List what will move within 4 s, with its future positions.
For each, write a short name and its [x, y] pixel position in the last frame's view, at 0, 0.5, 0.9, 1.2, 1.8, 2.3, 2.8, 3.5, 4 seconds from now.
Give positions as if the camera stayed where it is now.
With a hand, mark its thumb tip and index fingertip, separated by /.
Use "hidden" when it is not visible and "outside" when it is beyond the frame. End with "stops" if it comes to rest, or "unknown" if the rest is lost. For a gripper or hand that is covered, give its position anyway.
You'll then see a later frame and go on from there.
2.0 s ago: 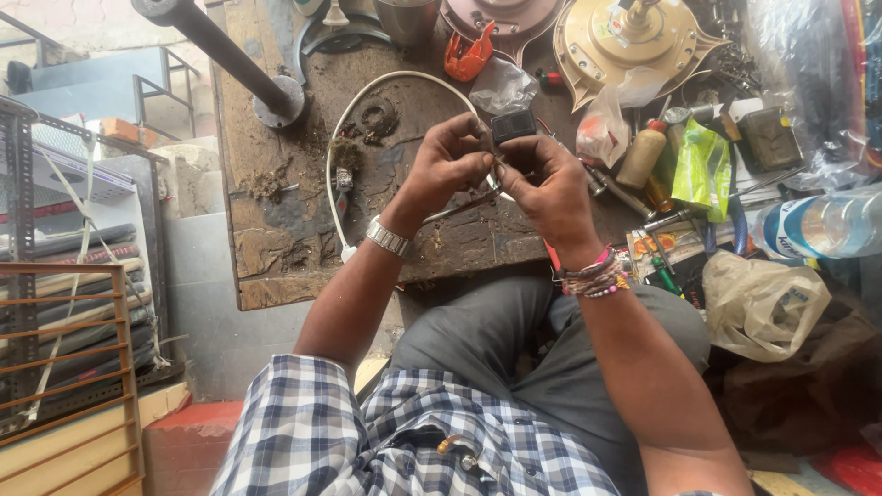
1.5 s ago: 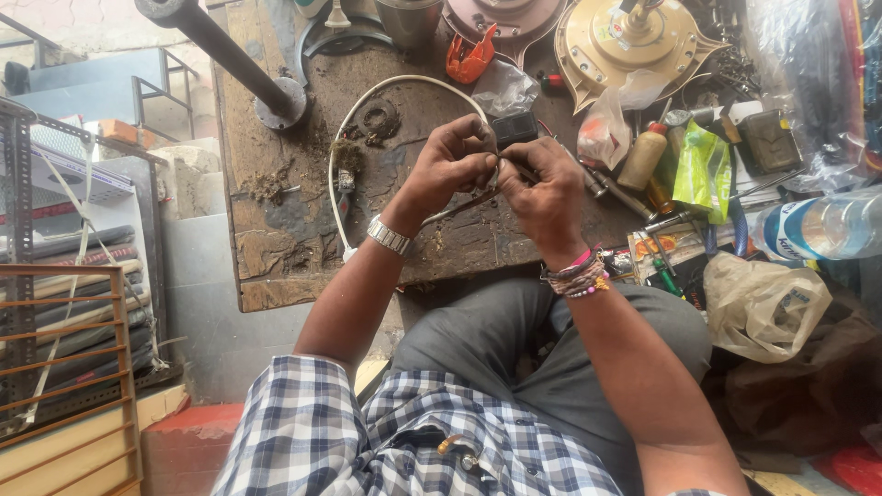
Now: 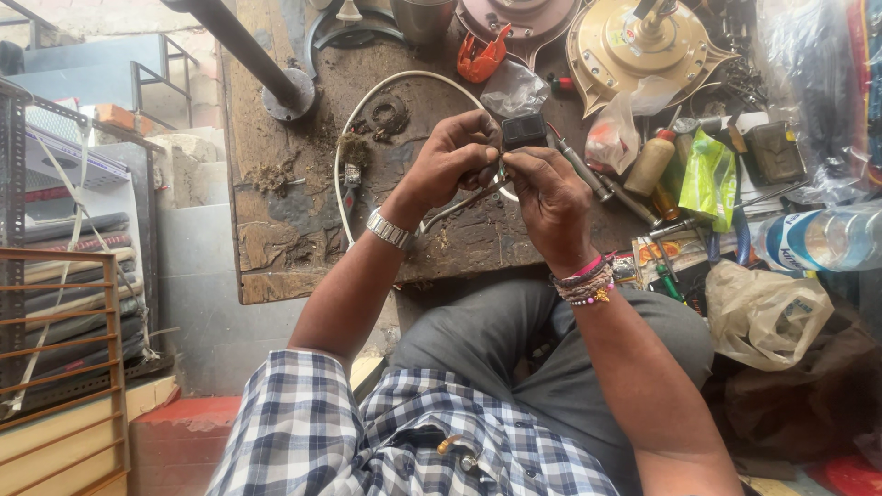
metal immersion heater coil: [446, 211] [449, 210] [448, 209] [440, 211] [419, 215] [404, 218] [404, 218] [404, 219] hidden
left hand: [493, 149]/[495, 145] [490, 150]/[495, 144] [491, 164]/[495, 146] [500, 162]/[503, 156] [502, 159]/[503, 153] [506, 164]/[505, 158] [508, 164]/[508, 157] [512, 166]/[514, 159] [510, 165]/[509, 139]
right hand: [506, 168]/[507, 153] [511, 164]/[513, 151] [515, 162]/[513, 148] [507, 160]/[518, 147] [515, 161]/[514, 149] [510, 164]/[517, 153] [516, 160]/[518, 152] [522, 164]/[525, 150] [522, 161]/[525, 149]

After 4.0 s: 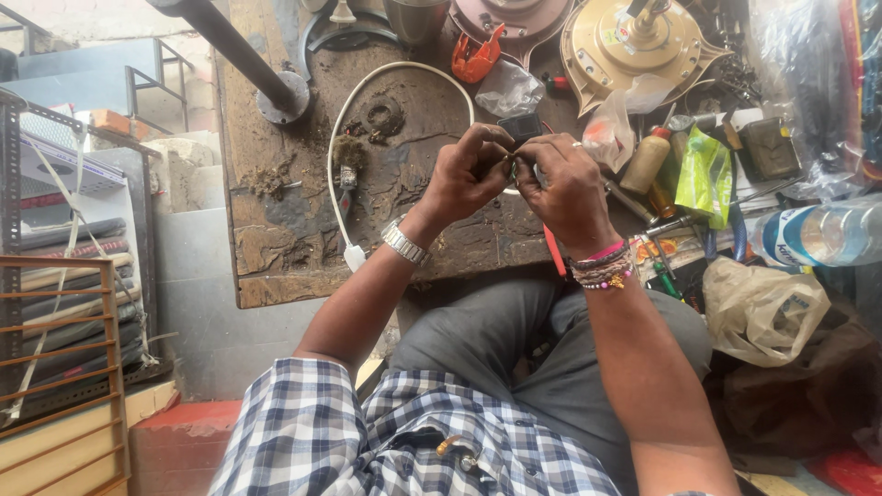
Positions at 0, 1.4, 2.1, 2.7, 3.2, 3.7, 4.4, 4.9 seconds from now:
metal immersion heater coil: hidden hidden [396, 197] [398, 209] [400, 220] [397, 209] [397, 220] [395, 203]
left hand: [506, 166]/[505, 140] [500, 168]/[499, 167] [494, 192]/[495, 176] [498, 168]/[506, 148] [503, 170]/[512, 150] [503, 181]/[511, 163] [495, 167]/[505, 150] [505, 185]/[515, 168]
right hand: [517, 162]/[521, 150] [511, 166]/[512, 155] [521, 182]/[518, 176] [521, 174]/[526, 149] [524, 163]/[527, 154] [529, 167]/[524, 165] [512, 166]/[519, 147] [527, 175]/[521, 171]

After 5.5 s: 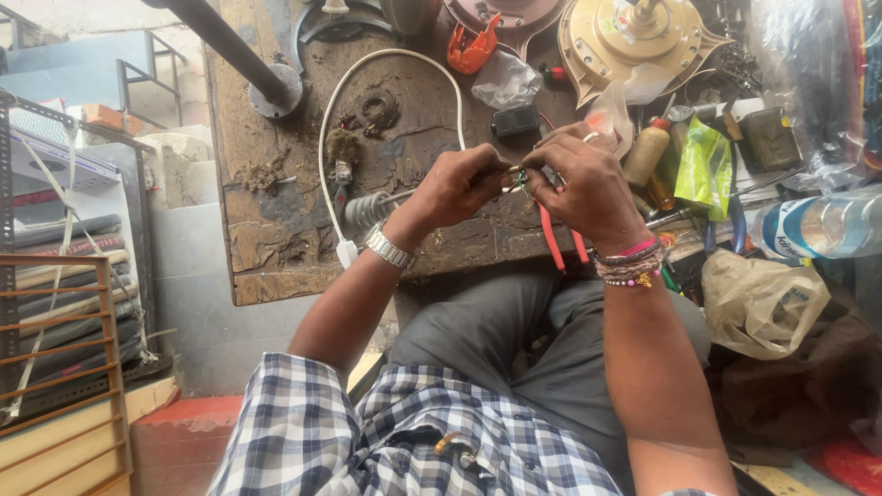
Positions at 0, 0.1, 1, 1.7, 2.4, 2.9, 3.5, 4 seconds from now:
metal immersion heater coil: [386, 201] [382, 199] [342, 198] [348, 195] stops
white power cord with plug: [384, 52] [385, 52] [416, 93] [415, 111] [421, 103] [417, 110] [407, 108] [411, 88]
left hand: [508, 181]/[493, 174] [506, 184]/[496, 174] [455, 158]/[446, 155] stops
right hand: [528, 174]/[529, 160] [529, 176]/[531, 162] [437, 226]/[431, 213] [457, 212]/[456, 209] [438, 222]/[441, 213] [506, 200]/[506, 194] [439, 218]/[441, 214] [444, 209]/[448, 209]

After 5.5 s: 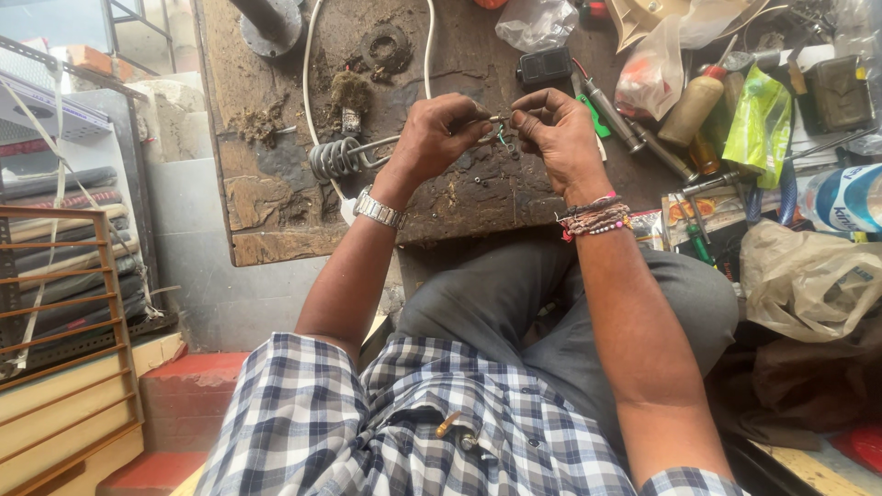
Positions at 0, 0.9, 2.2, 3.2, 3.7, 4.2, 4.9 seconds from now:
metal immersion heater coil: [364, 153] [365, 149] [369, 147] [367, 148] [355, 135] [364, 145] [366, 145]
white power cord with plug: [431, 19] [431, 14] [434, 6] [436, 16] [430, 48] [432, 51] [435, 40]
right hand: [514, 114]/[517, 109] [508, 119]/[508, 107] [510, 130]/[511, 119] [507, 131]/[510, 118] [503, 131]/[505, 120] [529, 143]/[534, 132] [493, 185]/[502, 176]

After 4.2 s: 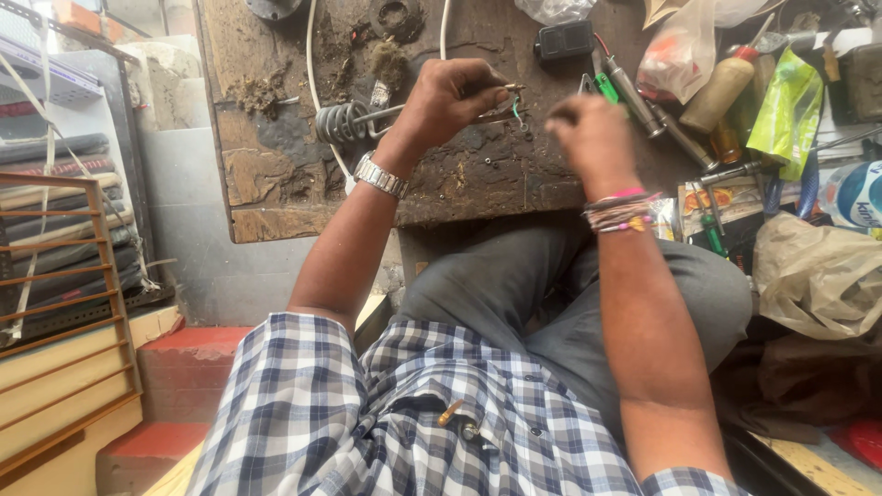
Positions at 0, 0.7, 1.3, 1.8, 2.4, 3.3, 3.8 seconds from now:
white power cord with plug: [445, 19] [449, 7] outside outside outside stops
right hand: [543, 124]/[549, 112] [502, 167]/[512, 157] [527, 96]/[532, 91] [526, 100]/[531, 91] stops

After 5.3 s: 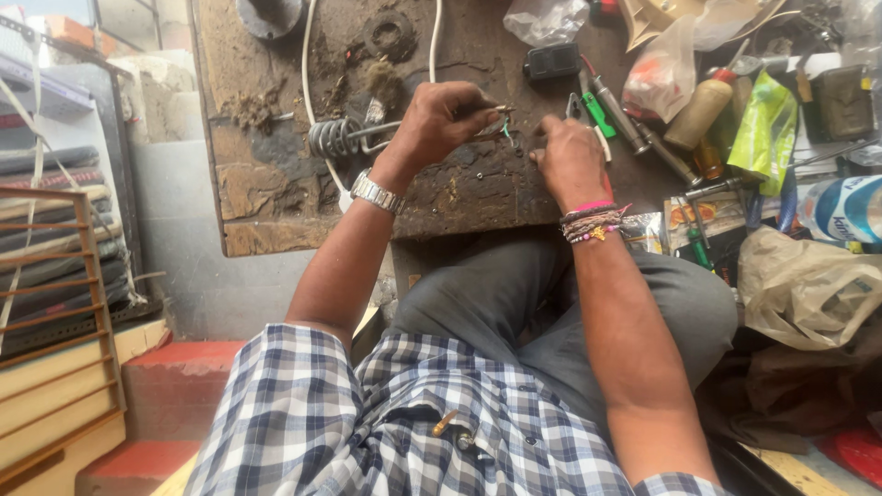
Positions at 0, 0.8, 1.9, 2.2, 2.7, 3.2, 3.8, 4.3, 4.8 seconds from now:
small metal nut: [480, 175] hidden [514, 121] [515, 117] [511, 119] [511, 120] [510, 121] [510, 122] [515, 117]
right hand: [530, 154]/[536, 141] [492, 174]/[494, 166] [523, 119]/[518, 113] [515, 128]/[518, 112] [516, 123]/[519, 116] [513, 127]/[519, 115] [509, 128]/[516, 115] [514, 126]/[521, 116] [526, 121]/[522, 109]

